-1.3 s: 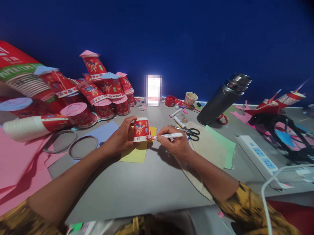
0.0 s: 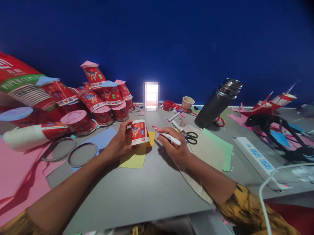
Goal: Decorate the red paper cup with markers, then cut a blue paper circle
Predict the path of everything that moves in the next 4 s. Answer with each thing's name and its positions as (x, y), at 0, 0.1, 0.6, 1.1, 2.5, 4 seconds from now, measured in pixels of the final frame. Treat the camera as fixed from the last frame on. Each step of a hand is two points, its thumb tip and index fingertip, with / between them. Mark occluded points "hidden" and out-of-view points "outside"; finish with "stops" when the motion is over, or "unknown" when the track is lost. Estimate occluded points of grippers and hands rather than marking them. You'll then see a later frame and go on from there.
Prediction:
red paper cup: (139, 133) (140, 131) (149, 131) (147, 128) (146, 131) (146, 131)
white marker with red tip: (167, 136) (163, 138) (163, 141) (173, 133) (167, 142) (167, 141)
left hand: (142, 145)/(135, 122) (143, 144)/(134, 122) (150, 148)/(145, 115) (147, 136)/(145, 117) (150, 142)/(147, 119) (148, 140)/(147, 119)
right hand: (159, 137)/(156, 133) (155, 142)/(154, 136) (159, 140)/(154, 138) (165, 131)/(160, 130) (158, 139)/(157, 142) (159, 139)/(158, 142)

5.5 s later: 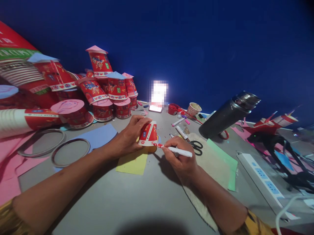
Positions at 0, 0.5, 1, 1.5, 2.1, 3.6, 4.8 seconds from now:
white marker with red tip: (175, 150) (175, 150) (175, 149) (176, 148) (176, 149) (175, 141) (175, 155)
left hand: (149, 144)/(153, 120) (149, 145)/(153, 120) (149, 144)/(153, 121) (148, 143)/(153, 121) (149, 143)/(153, 120) (151, 143)/(146, 118) (152, 145)/(155, 121)
right hand: (165, 146)/(164, 151) (165, 146)/(164, 150) (165, 145)/(164, 149) (166, 144)/(165, 147) (166, 144)/(165, 149) (165, 141)/(166, 135) (164, 150)/(162, 151)

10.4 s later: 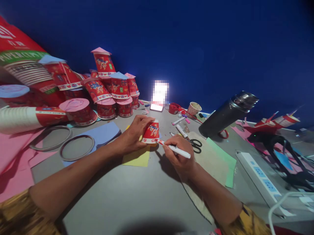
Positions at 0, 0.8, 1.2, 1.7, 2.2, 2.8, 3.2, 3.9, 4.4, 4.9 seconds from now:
left hand: (153, 142)/(157, 120) (156, 145)/(157, 120) (153, 143)/(158, 120) (153, 144)/(158, 121) (153, 143)/(157, 120) (151, 143)/(156, 120) (152, 143)/(157, 121) (148, 141)/(155, 120) (151, 142)/(149, 120) (152, 143)/(149, 120)

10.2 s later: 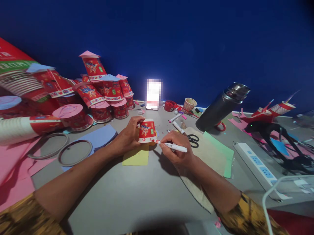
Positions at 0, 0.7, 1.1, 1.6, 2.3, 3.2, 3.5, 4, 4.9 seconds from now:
white marker with red tip: (172, 146) (173, 145) (171, 144) (171, 145) (172, 144) (169, 143) (164, 150) (174, 139) (169, 148)
left hand: (150, 142)/(145, 120) (149, 142)/(146, 120) (149, 142)/(145, 120) (150, 143)/(146, 121) (150, 142)/(145, 121) (152, 143)/(144, 119) (152, 149)/(150, 119) (148, 142)/(147, 118) (152, 143)/(148, 120)
right hand: (161, 144)/(161, 147) (162, 142)/(162, 145) (162, 142)/(162, 145) (161, 142)/(161, 146) (162, 142)/(162, 145) (159, 141)/(158, 138) (156, 144)/(154, 144) (165, 138)/(159, 134) (158, 144)/(158, 147)

